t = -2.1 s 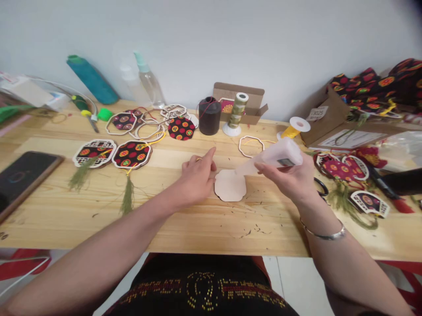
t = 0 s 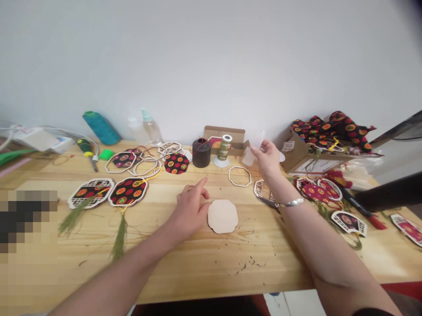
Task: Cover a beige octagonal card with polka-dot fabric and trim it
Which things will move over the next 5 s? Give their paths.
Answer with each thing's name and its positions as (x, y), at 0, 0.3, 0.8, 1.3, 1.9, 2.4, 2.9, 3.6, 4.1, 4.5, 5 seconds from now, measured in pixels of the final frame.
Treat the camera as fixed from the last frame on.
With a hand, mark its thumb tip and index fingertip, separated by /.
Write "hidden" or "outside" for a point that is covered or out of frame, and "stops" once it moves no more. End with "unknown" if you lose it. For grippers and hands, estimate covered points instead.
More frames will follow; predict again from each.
black polka-dot fabric piece: (175, 163) (175, 163) (175, 163) (174, 165) (208, 205) (216, 216) (225, 207) (220, 197) (222, 204) (217, 192) (220, 194)
left hand: (205, 202)/(209, 180) (206, 200)/(209, 179) (214, 202)/(212, 209) (211, 208)/(213, 220) (206, 185)/(220, 193) (201, 181)/(235, 203) (200, 177)/(233, 202) (216, 196)/(224, 192) (221, 199)/(225, 193) (215, 191)/(219, 185) (209, 186)/(218, 187)
right hand: (250, 147)/(255, 141) (247, 148)/(254, 143) (198, 177)/(197, 181) (178, 172)/(178, 170) (220, 223)/(217, 222) (223, 192)/(219, 190) (229, 192)/(232, 196) (231, 185)/(230, 198) (229, 197)/(228, 202) (230, 188)/(231, 200) (231, 192)/(231, 194)

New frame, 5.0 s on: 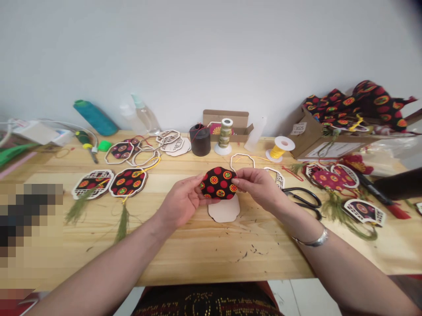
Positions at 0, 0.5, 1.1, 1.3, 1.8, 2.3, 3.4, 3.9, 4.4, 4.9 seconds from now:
black polka-dot fabric piece: (219, 183) (220, 187) (220, 186) (220, 186) (224, 193) (227, 205) stops
left hand: (206, 175)/(215, 176) (214, 181)/(215, 180) (212, 182)/(210, 181) (213, 182)/(211, 182) (216, 190)/(215, 191) (214, 202)/(217, 206) (211, 198)/(210, 206) (211, 198)/(209, 206) (210, 199)/(209, 206) (209, 199)/(208, 202)
right hand: (230, 181)/(231, 183) (230, 182)/(233, 188) (229, 179)/(234, 187) (228, 179)/(235, 188) (231, 188)/(239, 194) (238, 204)/(243, 209) (236, 202)/(246, 208) stops

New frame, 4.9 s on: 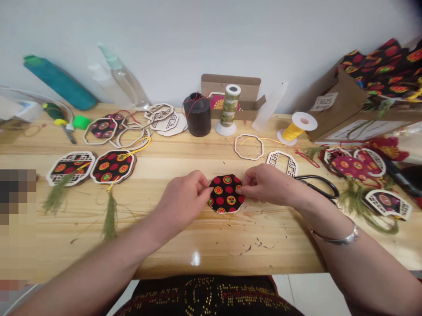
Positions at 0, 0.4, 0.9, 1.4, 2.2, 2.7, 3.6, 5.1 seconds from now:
left hand: (209, 188)/(207, 191) (207, 187)/(206, 188) (221, 195)/(227, 180) (224, 204)/(232, 190) (231, 211)/(237, 194) (226, 200)/(226, 169) (223, 199)/(227, 196) (221, 210)/(224, 184)
right hand: (239, 190)/(249, 195) (243, 188)/(258, 192) (242, 174)/(236, 174) (243, 176)/(235, 177) (251, 168)/(239, 169) (257, 172)/(231, 167) (257, 192)/(239, 216) (237, 203)/(226, 196)

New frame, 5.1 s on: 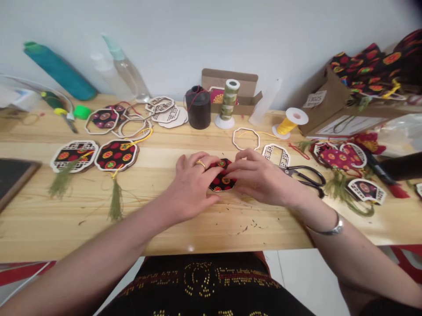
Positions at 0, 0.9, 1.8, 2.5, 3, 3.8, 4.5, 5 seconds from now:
left hand: (219, 196)/(222, 172) (216, 188)/(218, 186) (217, 188)/(218, 186) (209, 173)/(219, 172) (212, 180)/(209, 171) (213, 174)/(216, 169) (218, 177)/(221, 169) (224, 184)/(225, 158)
right hand: (235, 187)/(225, 181) (234, 186)/(230, 189) (234, 187)/(233, 190) (240, 184)/(230, 183) (240, 185)/(224, 185) (239, 184)/(223, 185) (228, 188)/(218, 168) (228, 183)/(226, 156)

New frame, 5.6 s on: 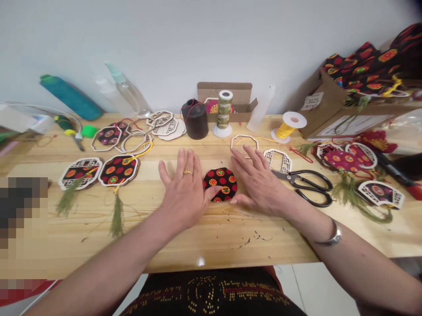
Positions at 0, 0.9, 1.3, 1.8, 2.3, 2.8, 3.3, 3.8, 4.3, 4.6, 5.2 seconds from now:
black polka-dot fabric piece: (220, 184) (220, 185) (219, 185) (220, 185) (219, 185) (220, 185) (220, 184) (220, 185) (223, 182) (231, 188) (224, 183)
left hand: (220, 184)/(201, 156) (215, 182)/(209, 159) (205, 174)/(198, 150) (211, 181)/(204, 155) (196, 172)/(191, 148) (209, 178)/(200, 156) (221, 194)/(212, 155) (221, 197)/(217, 158) (220, 195)/(219, 152) (227, 202)/(232, 161) (225, 185)/(224, 165)
right hand: (226, 206)/(227, 162) (226, 201)/(227, 173) (225, 215)/(214, 177) (225, 221)/(215, 176) (229, 214)/(223, 166) (227, 223)/(221, 171) (229, 212)/(225, 158) (228, 204)/(222, 159) (233, 187)/(231, 150) (233, 179)/(235, 179) (222, 173)/(232, 177)

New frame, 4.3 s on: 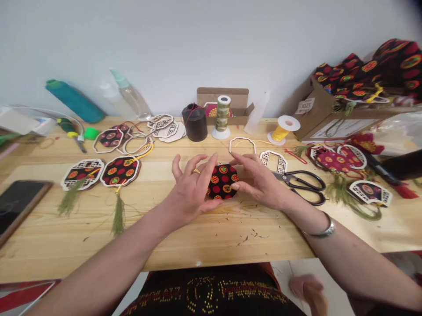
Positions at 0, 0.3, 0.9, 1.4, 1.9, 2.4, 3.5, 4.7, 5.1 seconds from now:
black polka-dot fabric piece: (222, 182) (230, 187) (223, 183) (218, 192) (219, 194) (218, 195) (225, 193) stops
left hand: (219, 195)/(218, 153) (226, 201)/(230, 161) (223, 184)/(223, 166) (219, 180)/(220, 176) (219, 181)/(221, 179) (218, 181)/(220, 182) (224, 186)/(230, 182) (223, 184)/(221, 185) (221, 180)/(222, 182)
right hand: (231, 186)/(229, 151) (231, 179)/(233, 179) (221, 172)/(230, 177) (220, 182)/(224, 185) (222, 178)/(223, 182) (222, 179)/(223, 184) (220, 177)/(225, 180) stops

